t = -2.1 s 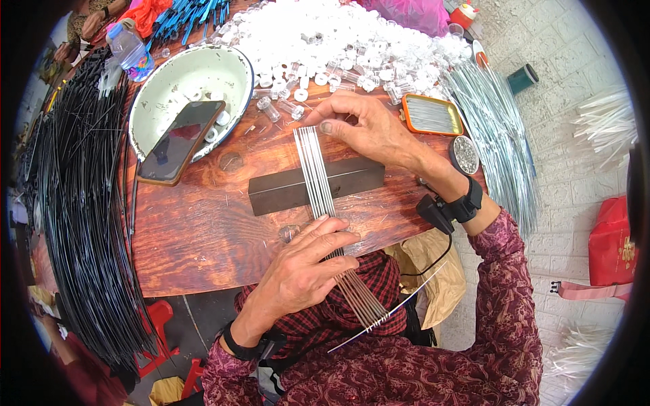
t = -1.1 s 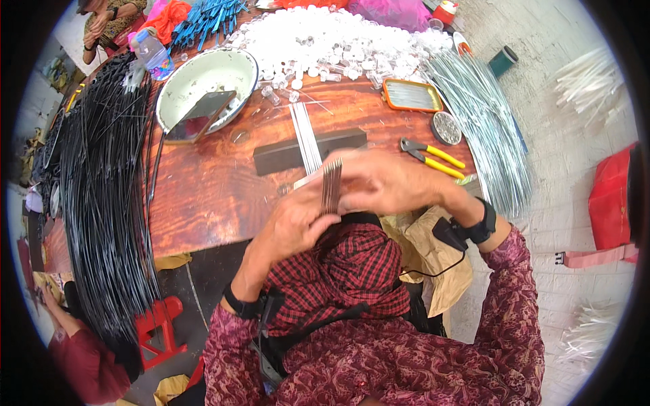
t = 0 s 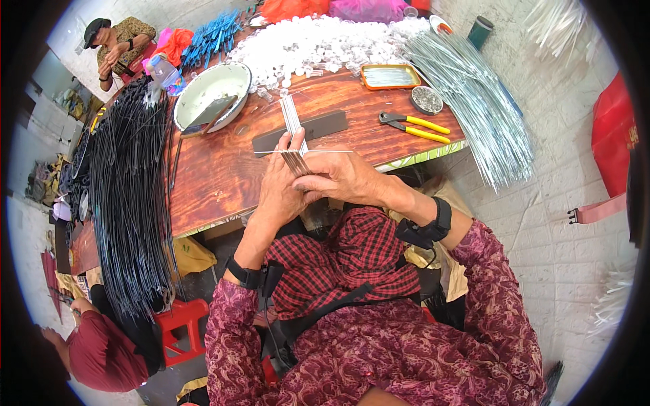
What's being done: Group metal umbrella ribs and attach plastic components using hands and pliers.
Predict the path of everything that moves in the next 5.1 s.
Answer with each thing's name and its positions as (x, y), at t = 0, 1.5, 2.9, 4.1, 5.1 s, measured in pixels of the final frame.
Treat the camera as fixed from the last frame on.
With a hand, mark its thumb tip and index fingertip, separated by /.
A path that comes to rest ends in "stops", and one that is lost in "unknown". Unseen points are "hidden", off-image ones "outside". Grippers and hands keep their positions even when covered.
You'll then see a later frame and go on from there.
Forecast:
bundle of metal umbrella ribs threaded on a wire: (299, 150) (319, 181) (339, 186) (360, 188) (377, 187)
left hand: (322, 189)/(316, 151) (295, 148)/(307, 126) (360, 280)/(363, 278) (283, 120)/(289, 115) (285, 81)/(281, 81)
right hand: (301, 188)/(297, 174) (333, 226)/(327, 217) (336, 211)/(328, 222) (362, 195)/(354, 218) (382, 196)/(370, 219)

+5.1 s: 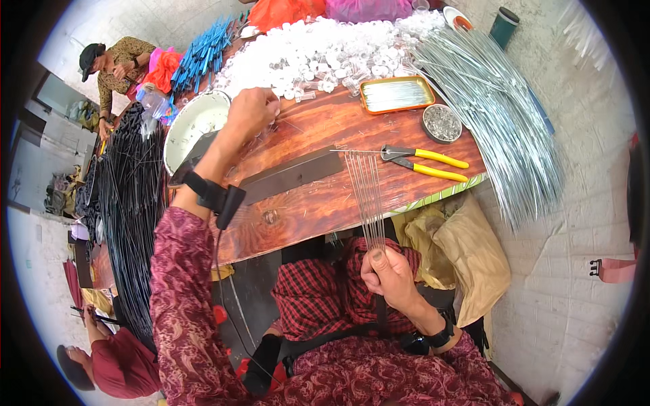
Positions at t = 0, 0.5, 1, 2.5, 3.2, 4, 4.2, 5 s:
bundle of metal umbrella ribs threaded on a wire: (375, 235) (365, 237) (369, 243) (341, 255) (341, 257) (353, 249) stops
white enamel bowl: (198, 132) (198, 132) (198, 132) (220, 143) stops
black smartphone: (195, 158) (195, 158) (195, 158) (202, 169) (209, 162) (182, 160) (153, 177) (171, 167)
left hand: (276, 103)/(272, 103) (273, 120)/(271, 110) (236, 154)/(233, 146) (222, 189)/(224, 178) (186, 177)/(188, 166) (169, 182)/(167, 171) (153, 199)/(148, 193) (172, 178)/(166, 179)
right hand: (378, 249)/(365, 269) (367, 254)/(357, 272) (370, 259)/(360, 277) (342, 272)/(337, 286) (342, 275)/(338, 289) (353, 267)/(347, 283) stops

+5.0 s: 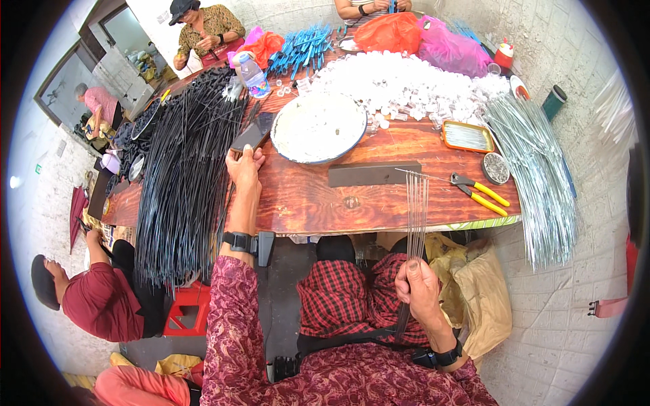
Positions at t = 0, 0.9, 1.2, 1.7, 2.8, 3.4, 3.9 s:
bundle of metal umbrella ribs threaded on a wire: (415, 249) (417, 246) (417, 247) (417, 248) (406, 259) (373, 274) (373, 273)
black smartphone: (255, 133) (259, 124) (267, 122) stops
small white plastic notched cap: hidden hidden hidden hidden (327, 151) (321, 189) (316, 191)
left hand: (248, 145)/(238, 144) (259, 138)/(253, 138) (263, 140)/(249, 138) (248, 138)/(246, 136) (318, 153)/(322, 140) (306, 196)/(315, 171) (314, 200)/(318, 172)

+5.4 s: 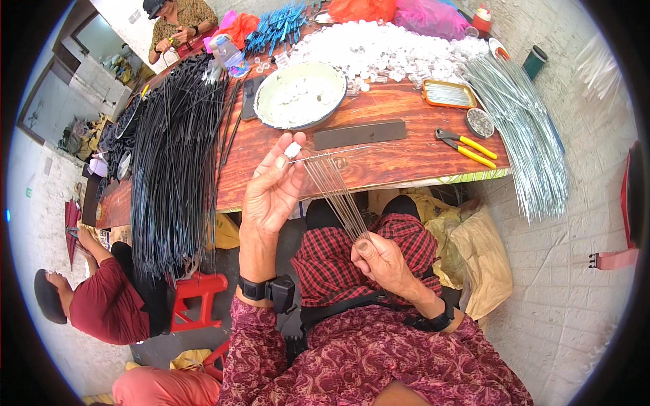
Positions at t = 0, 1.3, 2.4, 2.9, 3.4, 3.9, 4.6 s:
bundle of metal umbrella ribs threaded on a wire: (352, 223) (350, 220) (338, 223) (340, 223) (338, 232) (339, 234) (350, 201)
small white plastic notched cap: (292, 150) (297, 156) (289, 165) (290, 167) (289, 173) (287, 180) (312, 125)
left hand: (282, 163)/(287, 135) (296, 165)/(293, 139) (278, 175)/(287, 147) (278, 176)/(282, 150) (277, 190)/(281, 159) (274, 189)/(278, 164) (303, 138)/(307, 115)
right hand: (363, 240)/(356, 260) (358, 236)/(352, 253) (352, 239)/(342, 257) (348, 236)/(339, 258) (345, 240)/(336, 266) (354, 240)/(341, 270) (357, 208)/(348, 231)

